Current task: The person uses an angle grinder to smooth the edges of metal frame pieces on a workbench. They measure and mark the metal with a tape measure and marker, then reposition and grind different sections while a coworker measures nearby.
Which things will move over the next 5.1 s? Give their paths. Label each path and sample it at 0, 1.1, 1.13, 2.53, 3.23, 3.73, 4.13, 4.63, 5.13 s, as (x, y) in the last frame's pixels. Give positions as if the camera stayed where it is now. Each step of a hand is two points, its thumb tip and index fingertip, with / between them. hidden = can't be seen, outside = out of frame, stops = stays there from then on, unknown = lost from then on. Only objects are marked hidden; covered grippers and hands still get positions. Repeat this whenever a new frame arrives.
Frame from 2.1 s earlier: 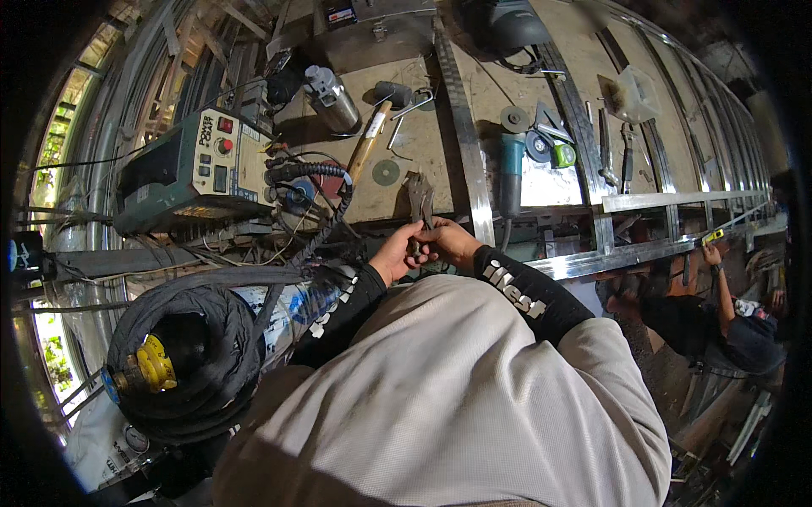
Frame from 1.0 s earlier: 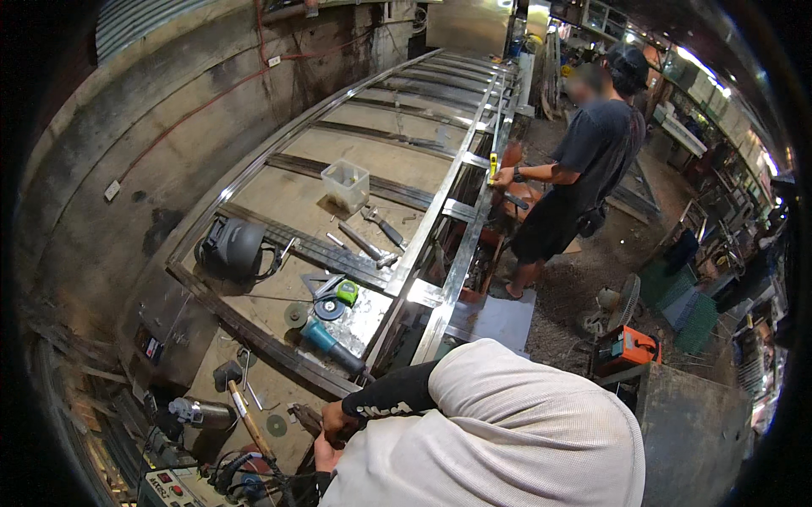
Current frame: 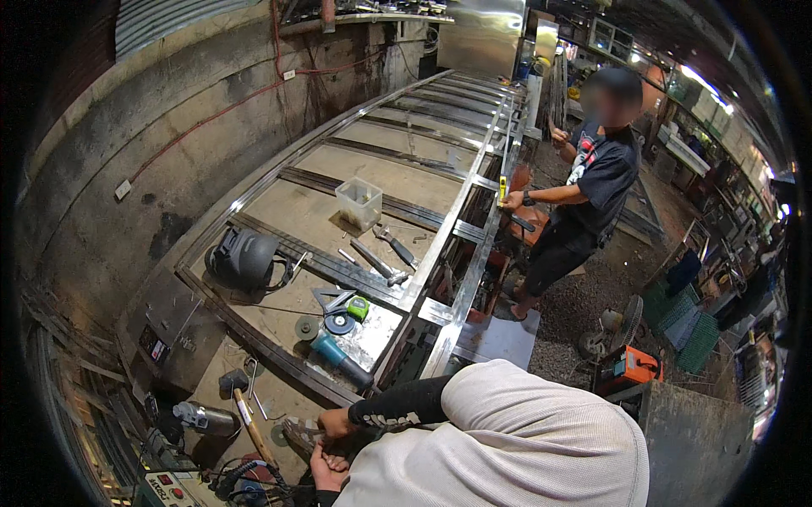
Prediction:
metal locking pliers: (304, 439) (306, 434) (303, 432) (324, 402) (317, 404) (401, 340) (468, 292) (482, 268) (481, 277)
left hand: (314, 439)/(324, 454) (317, 444)/(322, 448) (317, 446)/(323, 448) (334, 414)/(338, 417) (335, 418)/(337, 418) (416, 351)/(412, 353) (480, 303)/(478, 307) (495, 281)/(493, 285) (494, 288)/(492, 293)
right hand: (321, 441)/(328, 434) (334, 425)/(337, 424) (336, 427)/(338, 425) (420, 411)/(415, 391) (456, 384)/(462, 378) (495, 374)/(497, 374) (548, 330)/(549, 333) (523, 336)/(524, 339) (532, 330)/(534, 334)

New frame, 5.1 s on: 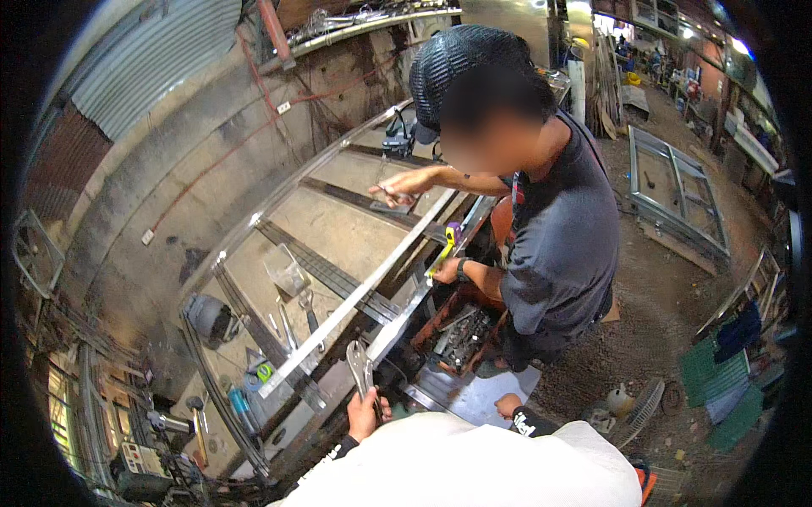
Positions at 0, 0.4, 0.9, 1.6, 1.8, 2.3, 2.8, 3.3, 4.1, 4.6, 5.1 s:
metal locking pliers: (362, 371) (360, 382) (331, 390) (296, 389) (298, 370) (313, 392) (327, 386) (340, 380) (342, 374) (345, 375) (340, 381)
left hand: (372, 388)/(376, 390) (366, 399)/(375, 402) (334, 407)/(345, 411) (300, 404)/(306, 409) (304, 387)/(314, 390) (322, 405)/(332, 410) (337, 401)/(346, 405) (348, 394)/(355, 399) stops
right hand: (495, 407)/(497, 412) (494, 421)/(500, 425) (475, 425)/(481, 426) (404, 426)/(409, 431) (399, 421)/(404, 422) (482, 397)/(487, 396) (455, 399)/(462, 399) (485, 399)/(497, 402) (477, 107)/(521, 82) (482, 104)/(500, 78) (474, 99)/(500, 72)

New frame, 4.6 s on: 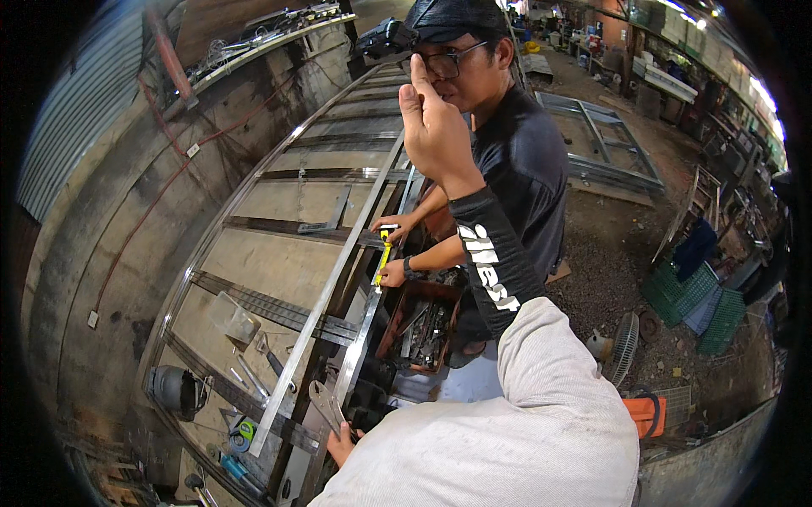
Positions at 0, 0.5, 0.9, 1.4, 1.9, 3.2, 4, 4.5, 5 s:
metal locking pliers: (327, 408) (325, 415) (326, 409) (328, 405) (332, 417) (294, 481) outside outside (264, 506)
left hand: (343, 421)/(349, 425) (340, 426)/(346, 430) (341, 421)/(347, 426) (343, 418)/(349, 422) (346, 429)/(355, 430) (311, 494)/(318, 492) (295, 504)/(295, 495) (280, 502)/(279, 494) (268, 505)/(266, 497)
right hand: (403, 92)/(416, 64) (394, 88)/(415, 58) (431, 82)/(451, 59) (424, 80)/(430, 56) (413, 409)/(412, 402) (425, 428)/(424, 422) (333, 470)/(332, 464) (330, 452)/(338, 454) (314, 463)/(319, 464)

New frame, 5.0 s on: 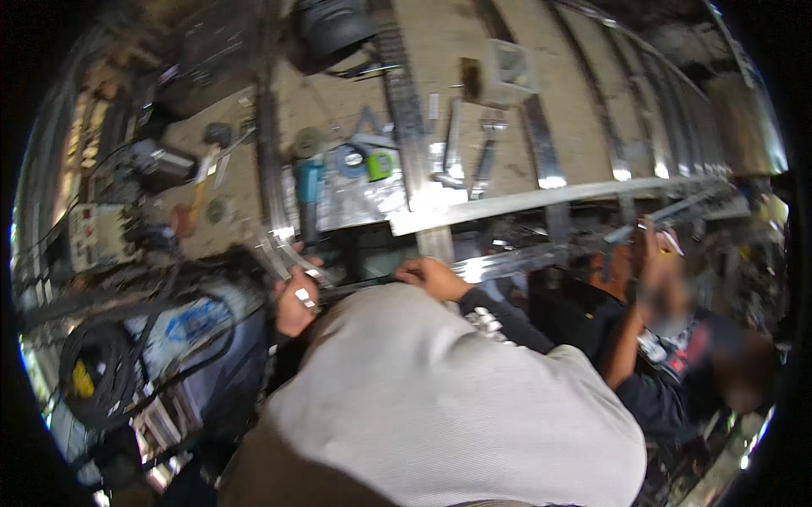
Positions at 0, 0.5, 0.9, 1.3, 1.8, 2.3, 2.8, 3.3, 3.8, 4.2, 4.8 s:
metal locking pliers: (288, 260) (269, 247) (234, 260) (232, 251) (244, 185) (241, 200) stops
white and pink marker: (434, 110) (434, 110) (434, 110) (434, 110) (434, 110) (434, 110) (434, 110) (434, 110) (442, 93) (465, 169) (478, 195)
left hand: (297, 267)/(297, 249) (290, 279)/(301, 274) (251, 281)/(261, 268) (250, 267)/(237, 260) (255, 203)/(239, 193) (293, 273)/(292, 252) (239, 265)/(242, 272) (289, 365)/(288, 368) (342, 397)/(342, 399) (323, 380)/(325, 379) (320, 365)/(319, 363)
right hand: (399, 278)/(396, 277) (378, 288)/(381, 286) (336, 279)/(342, 282) (355, 286)/(357, 288) (365, 309)/(370, 306) (350, 315)/(355, 315) (374, 231)/(378, 225) (432, 118)/(440, 119) (428, 103)/(436, 107) (465, 180)/(466, 166) (479, 202)/(499, 202)

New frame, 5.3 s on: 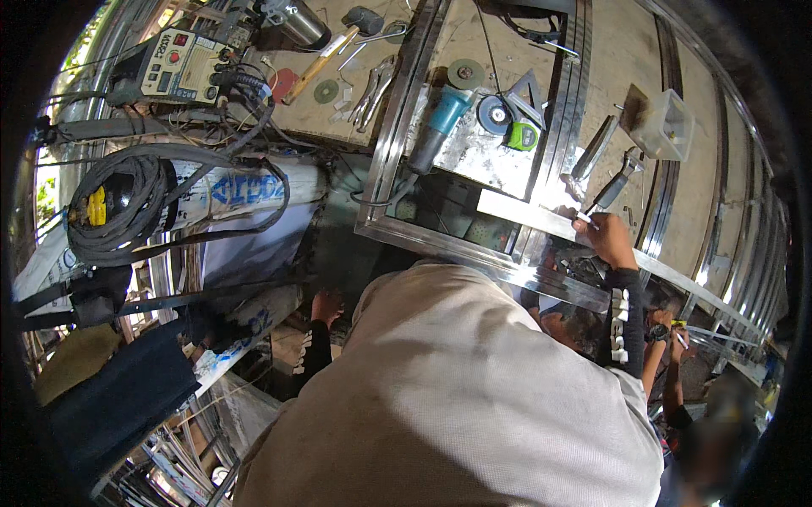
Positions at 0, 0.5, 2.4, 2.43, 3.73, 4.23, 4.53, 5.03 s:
white and pink marker: (585, 218) (517, 112) (597, 245) (597, 245) (571, 282) (631, 274) (614, 277) (603, 291)
green tape measure: (521, 136) (521, 136) (581, 240) (581, 240) (546, 271) (610, 259) (597, 269) (601, 276)
left hand: (336, 291)/(342, 290) (310, 268)/(313, 267) (462, 186)/(450, 178) (461, 185)/(448, 177) (519, 273)/(520, 259) (512, 204)/(511, 198) (515, 206)/(515, 202) (491, 206)/(492, 197)
right hand: (576, 225)/(593, 229) (526, 156)/(522, 120) (570, 245)/(591, 235) (571, 245)/(593, 234) (539, 287)/(559, 261) (601, 262)/(616, 246) (588, 268)/(600, 257) (581, 281)/(589, 257)

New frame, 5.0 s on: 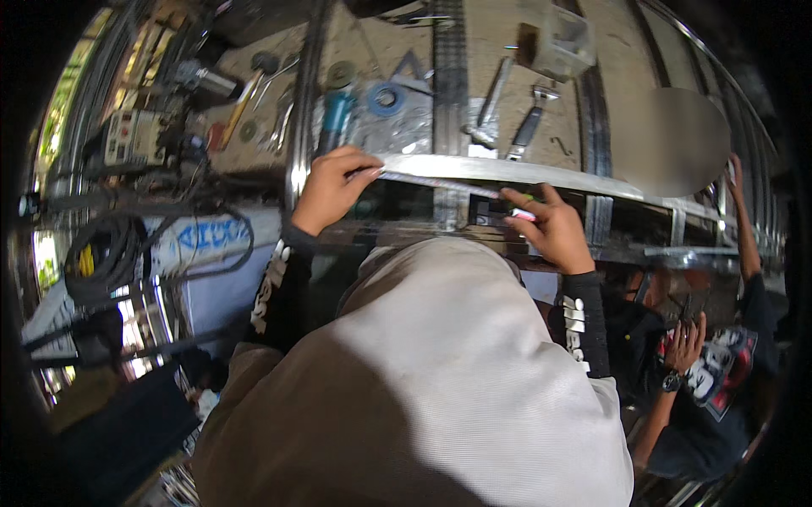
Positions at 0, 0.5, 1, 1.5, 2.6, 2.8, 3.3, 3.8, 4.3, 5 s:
white and pink marker: (524, 214) (497, 173) (489, 181) (470, 177) (468, 175) (477, 176) (464, 182) (482, 203) (501, 226) (490, 217)
green tape measure: (529, 205) (494, 168) (502, 173) hidden hidden (482, 171) (473, 176) (464, 172) (487, 157) (488, 159)
left hand: (375, 172)/(376, 164) (376, 211)/(382, 210) (419, 229)/(426, 228) (412, 219)/(420, 219) (403, 156)/(401, 155) (412, 166)/(415, 158) (415, 172)/(420, 163) (413, 161)/(411, 159) (439, 143)/(442, 135) (445, 146)/(447, 136)
right hand: (511, 221)/(510, 192) (491, 182)/(492, 165) (481, 191)/(479, 175) (467, 189)/(464, 171) (467, 183)/(466, 166) (474, 183)/(471, 165) (461, 194)/(463, 168) (457, 192)/(467, 170) (493, 229)/(496, 223) (482, 224)/(476, 225)

